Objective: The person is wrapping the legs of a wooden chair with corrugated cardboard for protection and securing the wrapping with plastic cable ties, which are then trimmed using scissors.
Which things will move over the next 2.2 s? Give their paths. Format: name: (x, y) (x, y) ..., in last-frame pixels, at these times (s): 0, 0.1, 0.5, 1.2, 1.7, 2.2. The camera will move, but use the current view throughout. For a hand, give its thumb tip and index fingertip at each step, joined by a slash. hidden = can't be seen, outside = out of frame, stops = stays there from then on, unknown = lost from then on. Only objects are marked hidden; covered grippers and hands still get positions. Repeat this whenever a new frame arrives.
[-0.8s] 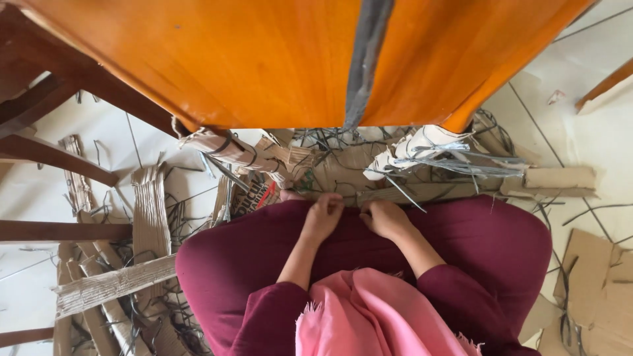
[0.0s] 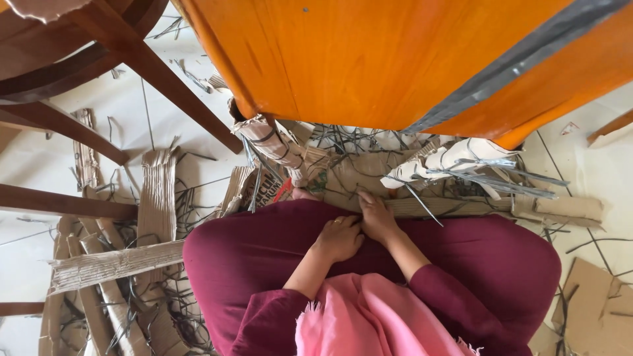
short gray plastic tie: hidden (366, 193) (366, 196) (347, 192) (333, 189) (406, 217)
right hand: (369, 219)/(357, 198) (369, 211)/(366, 197) (359, 218)/(357, 206) (356, 202)/(353, 202) (344, 192)/(336, 183) (418, 214)/(411, 212)

